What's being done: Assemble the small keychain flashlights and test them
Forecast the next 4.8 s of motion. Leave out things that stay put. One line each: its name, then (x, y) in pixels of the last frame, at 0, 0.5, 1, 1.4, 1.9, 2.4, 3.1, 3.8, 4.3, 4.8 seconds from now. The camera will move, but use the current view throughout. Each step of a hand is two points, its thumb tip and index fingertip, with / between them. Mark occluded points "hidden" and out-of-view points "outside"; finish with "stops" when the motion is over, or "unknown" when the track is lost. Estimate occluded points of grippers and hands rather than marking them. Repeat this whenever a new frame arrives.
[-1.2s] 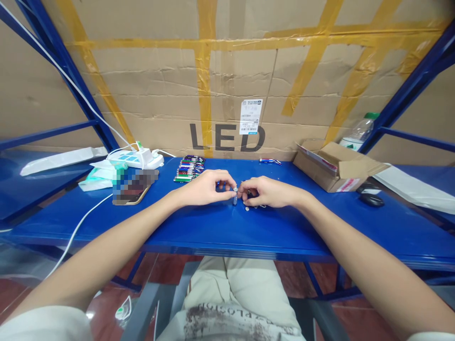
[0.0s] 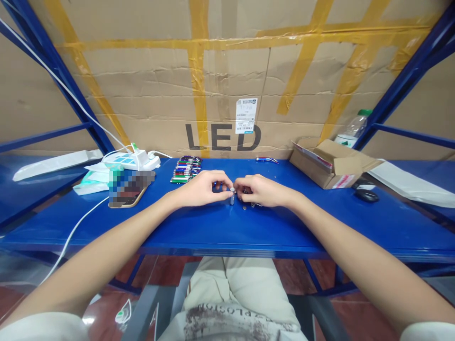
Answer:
right hand: (241, 197)/(238, 198) (245, 200)/(238, 198) (237, 201)/(235, 198) (247, 199)/(241, 198) (247, 200)/(243, 197) (249, 199)/(241, 199) (244, 194)/(240, 198) (244, 198)/(241, 198) (243, 208)/(241, 201) (243, 205)/(238, 200)

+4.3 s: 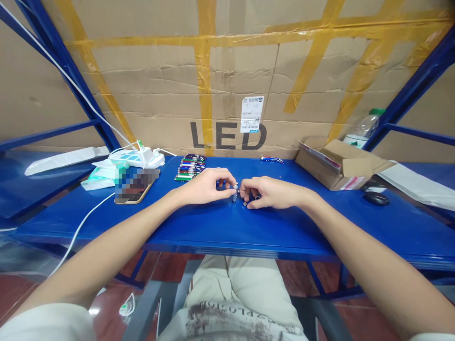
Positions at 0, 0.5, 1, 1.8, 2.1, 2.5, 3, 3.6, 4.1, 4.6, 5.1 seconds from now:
button cell battery: (245, 204) hidden hidden (239, 190) hidden hidden hidden hidden hidden hidden hidden
button cell battery: (251, 202) (251, 202) (251, 202) (251, 202) (251, 202) (251, 202) (251, 202) (251, 202) (248, 195) (244, 187) (240, 192)
right hand: (248, 207)/(245, 200) (247, 205)/(242, 199) (248, 203)/(242, 198) (242, 190)/(236, 175) (241, 190)/(236, 176) (240, 191)/(235, 176) (239, 191)/(234, 177) (249, 187)/(245, 182) (255, 205)/(248, 201) (249, 189)/(244, 180) (244, 192)/(238, 179)

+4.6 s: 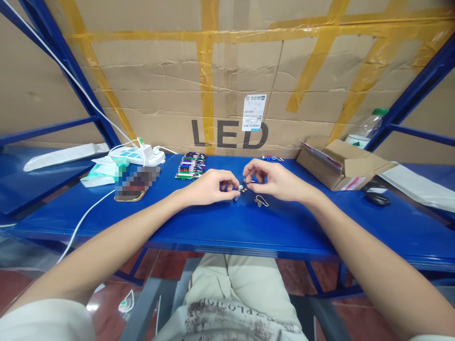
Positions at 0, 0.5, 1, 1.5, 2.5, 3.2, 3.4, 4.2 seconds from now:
button cell battery: (259, 205) (259, 205) (259, 205) (259, 205) hidden (245, 187) (243, 189) hidden
right hand: (250, 188)/(246, 179) (245, 191)/(239, 178) (243, 191)/(238, 179) (254, 192)/(248, 188) (258, 201)/(249, 198) (249, 188)/(243, 174) (247, 190)/(239, 176) (248, 182)/(242, 173)

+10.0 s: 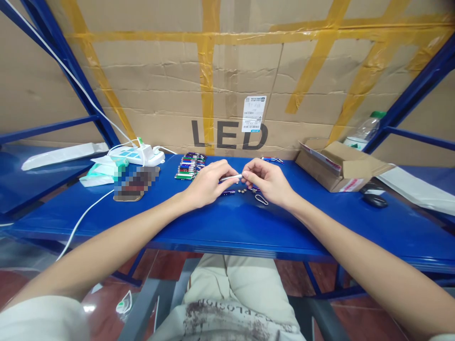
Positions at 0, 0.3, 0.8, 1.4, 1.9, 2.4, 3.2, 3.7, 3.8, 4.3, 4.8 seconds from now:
metal carabiner clip: (262, 199) (262, 199) (262, 199) (262, 199) (262, 199) (262, 199) (262, 199) (262, 200) (262, 200) (253, 194) (251, 171)
right hand: (241, 172)/(246, 176) (240, 174)/(245, 175) (241, 176)/(245, 171) (241, 174)/(243, 174) (243, 173)/(244, 176) (242, 175)/(244, 182) (240, 180)/(244, 187) (260, 200)/(261, 201) (260, 201)/(261, 202) (257, 200)/(259, 200) (250, 175)/(255, 175)

